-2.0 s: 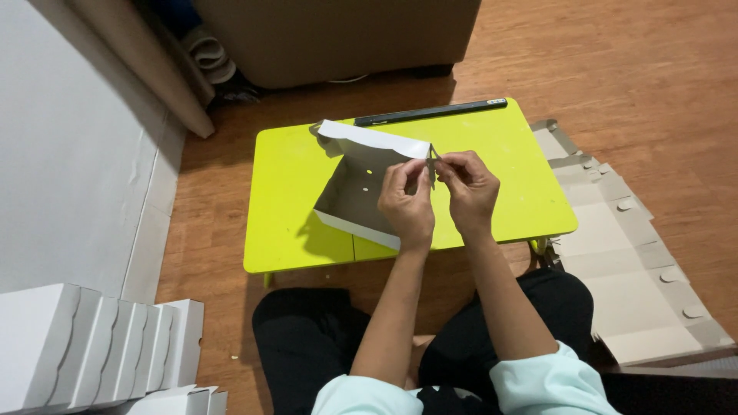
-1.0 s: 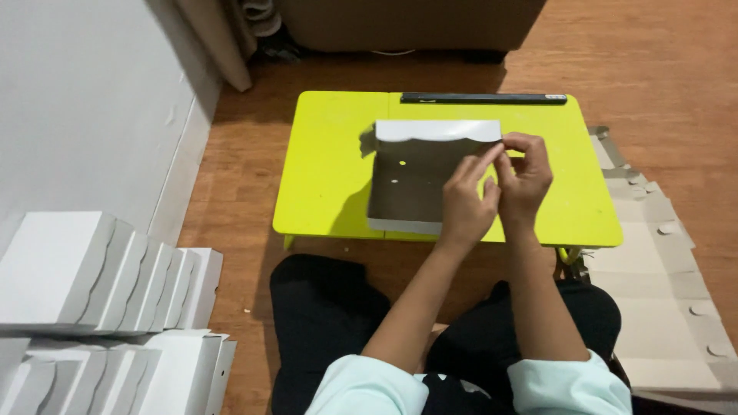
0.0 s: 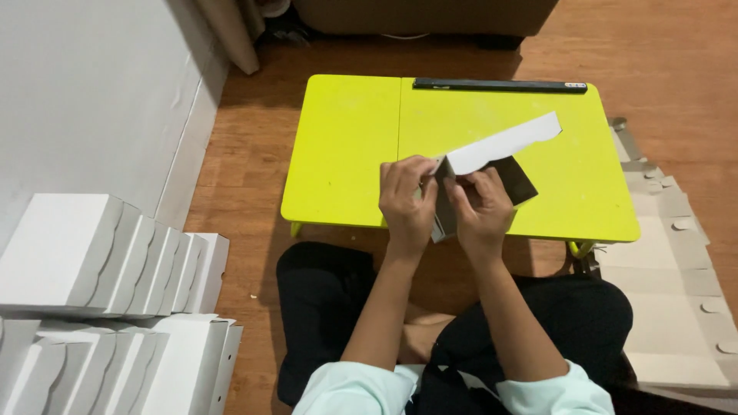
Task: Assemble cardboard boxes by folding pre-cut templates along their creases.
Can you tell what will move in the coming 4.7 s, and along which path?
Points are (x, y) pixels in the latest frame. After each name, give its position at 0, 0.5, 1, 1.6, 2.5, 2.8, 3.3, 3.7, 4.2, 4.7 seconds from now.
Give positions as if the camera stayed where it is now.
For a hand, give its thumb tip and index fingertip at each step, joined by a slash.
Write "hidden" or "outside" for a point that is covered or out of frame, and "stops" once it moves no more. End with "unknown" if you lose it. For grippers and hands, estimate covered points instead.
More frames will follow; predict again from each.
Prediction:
white cardboard box with lid: (484, 171) (485, 166) (491, 165) (488, 156) (490, 154) (491, 155) (494, 158) (471, 142) (458, 135) (458, 146)
left hand: (436, 169)/(437, 161) (440, 185)/(441, 179) (449, 179)/(450, 176) (456, 174)/(456, 172) (456, 175)/(457, 167) (462, 179)/(465, 168) (458, 171)/(459, 161) (422, 137)/(399, 107) (396, 122)/(400, 112) (402, 133)/(406, 115)
right hand: (448, 181)/(453, 178) (452, 183)/(454, 183) (461, 182)/(460, 173) (462, 177)/(463, 162) (466, 182)/(470, 163) (465, 187)/(477, 164) (458, 190)/(460, 162) (589, 131)/(586, 115) (508, 106)/(503, 94) (521, 124)/(509, 105)

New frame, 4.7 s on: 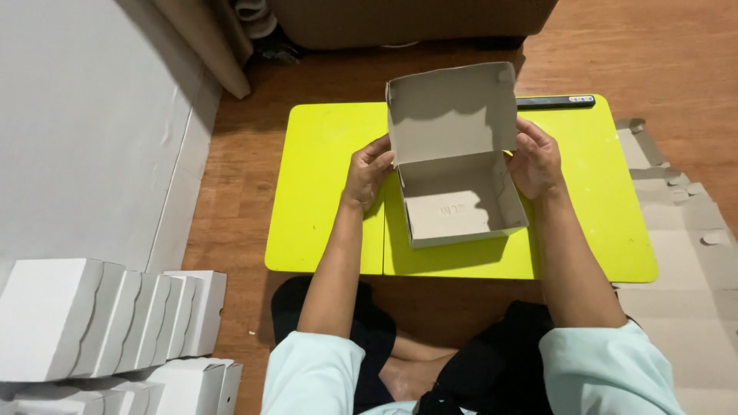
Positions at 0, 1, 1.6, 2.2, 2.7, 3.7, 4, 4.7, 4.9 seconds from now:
left hand: (393, 150)/(398, 130) (395, 83)/(385, 85) (385, 91)/(392, 84) (395, 142)/(389, 127) (393, 150)/(392, 132) (397, 153)/(382, 126) (406, 153)/(388, 126) (411, 159)/(401, 129) (412, 160)/(400, 128)
right hand: (520, 132)/(508, 112) (500, 143)/(499, 114) (507, 150)/(506, 118) (507, 148)/(509, 114) (509, 156)/(510, 132) (531, 139)/(514, 125) (505, 153)/(506, 124) (524, 166)/(518, 123) (520, 161)/(517, 124)

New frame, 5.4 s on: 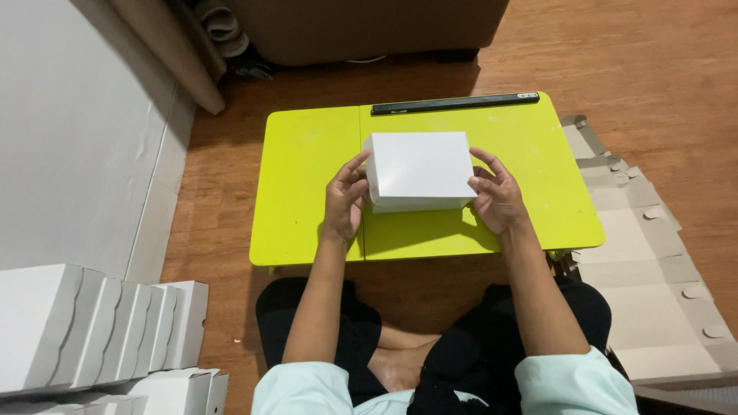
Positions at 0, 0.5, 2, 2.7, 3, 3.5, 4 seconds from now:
left hand: (366, 180)/(364, 153) (372, 191)/(373, 162) (376, 189)/(375, 165) (380, 177)/(374, 160) (401, 154)/(378, 117) (394, 168)/(375, 129) (394, 168)/(391, 138)
right hand: (468, 181)/(473, 150) (471, 175)/(473, 151) (469, 175)/(470, 152) (475, 168)/(475, 150) (446, 184)/(463, 142) (458, 173)/(467, 142) (389, 175)/(393, 153)

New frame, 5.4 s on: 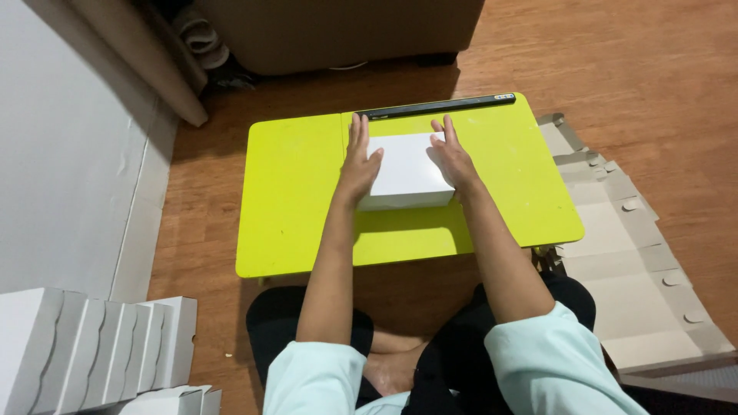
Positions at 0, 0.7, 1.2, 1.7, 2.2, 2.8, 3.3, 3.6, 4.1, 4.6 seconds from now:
white cardboard box with lid: (407, 169) (404, 167) (404, 169) (388, 151) (394, 150) (393, 155) (384, 147) (396, 145) stops
left hand: (380, 146)/(365, 117) (358, 148)/(352, 130) (369, 159)/(354, 139) (361, 156)/(335, 136) (353, 154)/(350, 146) (353, 150)/(353, 152) (356, 148)/(345, 140) (386, 161)/(355, 135) (391, 167)/(364, 138) (382, 158)/(363, 143)
right hand: (432, 136)/(447, 115) (451, 133)/(439, 126) (440, 145)/(438, 131) (451, 148)/(449, 122) (440, 153)/(438, 137) (446, 148)/(439, 142) (440, 146)/(456, 125) (401, 178)/(432, 129) (418, 164)/(431, 134) (415, 173)/(429, 152)

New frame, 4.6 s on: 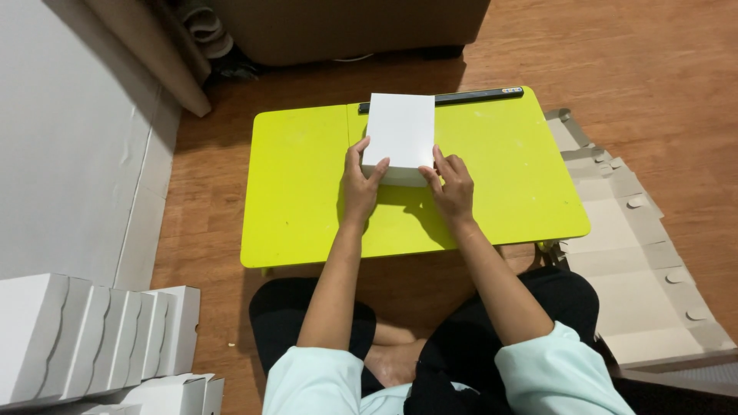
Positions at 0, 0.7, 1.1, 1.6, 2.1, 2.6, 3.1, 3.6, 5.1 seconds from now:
white cardboard box with lid: (399, 137) (399, 141) (393, 149) (402, 152) (396, 154) (406, 155) (400, 165) (400, 164) (160, 191)
left hand: (389, 155)/(369, 139) (369, 162)/(361, 146) (370, 164)/(362, 145) (384, 156)/(392, 129) (393, 162)/(385, 138) (368, 162)/(355, 137) (371, 166)/(347, 140) (365, 162)/(345, 141) (149, 241)/(116, 227)
right hand: (420, 170)/(435, 148) (364, 197)/(361, 168) (409, 142)/(405, 120) (428, 151)/(434, 134) (426, 156)/(429, 140) (334, 172)/(337, 148) (417, 125)/(418, 102) (454, 127)/(434, 121) (235, 134)/(242, 146)

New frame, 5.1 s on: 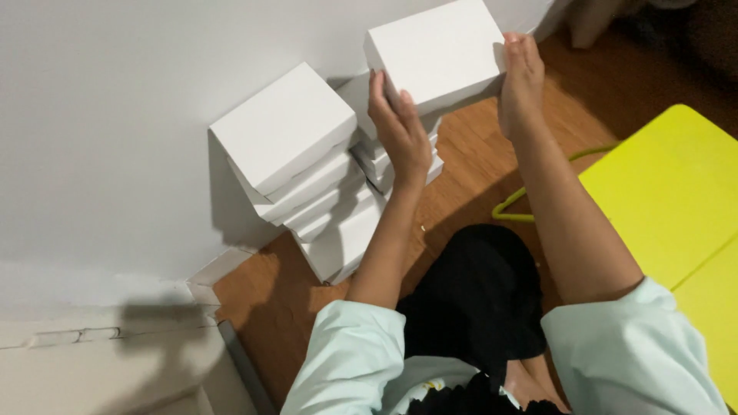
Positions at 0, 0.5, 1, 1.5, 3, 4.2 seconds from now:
white cardboard box with lid: (436, 58) (474, 67) (218, 130) stops
flat pre-cut cardboard template: outside outside outside outside outside (697, 220)
left hand: (403, 97)/(380, 75) (458, 105)/(482, 85) (514, 137)/(523, 101) (639, 188)/(680, 153) (641, 180)/(642, 151) (608, 129)/(597, 107)
right hand: (510, 38)/(502, 54) (556, 46)/(535, 67) (581, 98)/(590, 72) (700, 186)/outside outside (595, 140)/(588, 141)

